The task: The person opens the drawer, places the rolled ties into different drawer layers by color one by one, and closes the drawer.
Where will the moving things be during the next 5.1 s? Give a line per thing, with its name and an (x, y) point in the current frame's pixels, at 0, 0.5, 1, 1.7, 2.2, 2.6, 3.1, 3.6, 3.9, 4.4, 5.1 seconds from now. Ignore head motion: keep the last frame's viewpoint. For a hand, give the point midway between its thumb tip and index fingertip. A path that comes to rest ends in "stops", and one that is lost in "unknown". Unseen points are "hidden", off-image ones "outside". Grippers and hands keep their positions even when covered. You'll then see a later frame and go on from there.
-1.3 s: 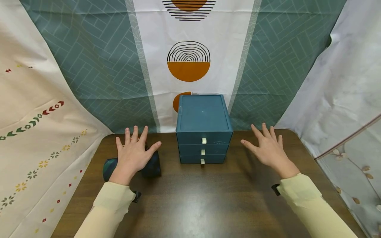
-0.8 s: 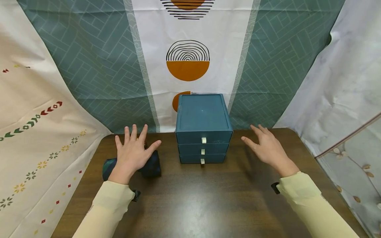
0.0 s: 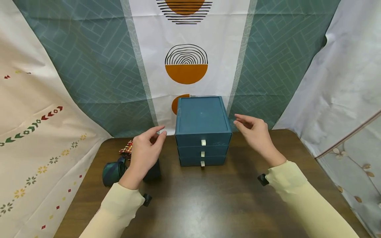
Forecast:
left hand: (164, 130) (188, 139) (197, 141) (204, 143) stops
right hand: (233, 120) (223, 119) (222, 121) (222, 123) stops

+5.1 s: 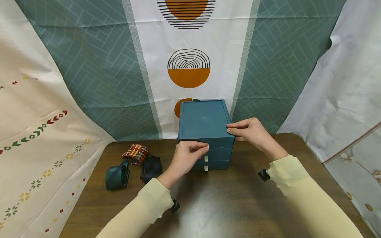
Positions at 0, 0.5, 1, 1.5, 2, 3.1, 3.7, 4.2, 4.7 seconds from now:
teal plastic drawer with cream pull tab: (208, 143) (208, 144) (208, 145) (208, 147) (208, 148) (208, 151) (209, 153) (209, 154) (209, 156)
left hand: (207, 148) (207, 149) (207, 150) (207, 152) (207, 154) (208, 157) (208, 159) (208, 161) (208, 163)

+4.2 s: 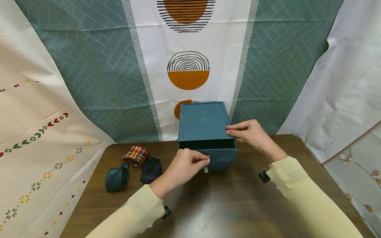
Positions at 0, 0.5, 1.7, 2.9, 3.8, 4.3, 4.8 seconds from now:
teal plastic drawer with cream pull tab: (209, 155) (209, 157) (210, 163) (210, 171) stops
left hand: (208, 162) (208, 164) (209, 171) (210, 180) (211, 183) (214, 182) (206, 159)

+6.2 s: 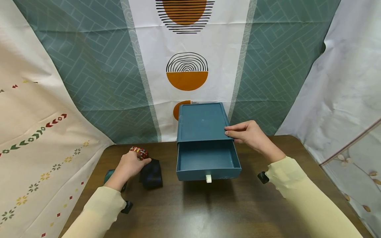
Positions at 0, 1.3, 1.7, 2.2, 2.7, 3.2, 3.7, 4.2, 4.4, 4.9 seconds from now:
rolled navy and brown striped tie: (151, 174) (154, 172) (156, 171) (158, 171) (159, 171) (160, 172) (161, 171) (158, 157) (157, 149) (156, 134)
left hand: (145, 161) (146, 170) (149, 168) (150, 167) (151, 167) (154, 169) (156, 170) (149, 157) (148, 151) (146, 132)

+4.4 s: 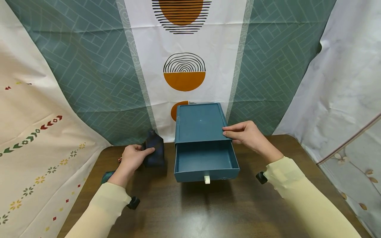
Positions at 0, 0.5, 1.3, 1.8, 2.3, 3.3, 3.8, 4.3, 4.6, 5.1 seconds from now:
teal plastic drawer with cream pull tab: (208, 175) (208, 175) (208, 175) (208, 175) (208, 175) (208, 175) (208, 177) (208, 182) stops
rolled navy and brown striped tie: (154, 151) (152, 136) (165, 126) (177, 126) (199, 141) (205, 152) (206, 154) (207, 157) (207, 160) (206, 161)
left hand: (145, 152) (144, 133) (158, 125) (169, 126) (192, 141) (196, 158) (196, 160) (197, 165) (196, 166) (197, 161)

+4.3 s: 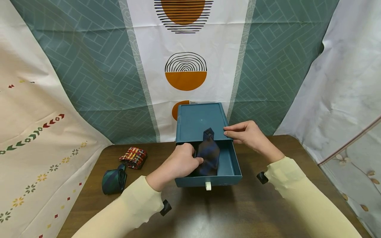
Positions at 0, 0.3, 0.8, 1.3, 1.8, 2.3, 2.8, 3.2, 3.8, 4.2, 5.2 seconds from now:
left hand: (198, 164) (197, 166) (198, 161) (198, 156) (199, 154) (199, 159) (204, 153) (204, 154) (201, 151) (199, 151) (209, 189)

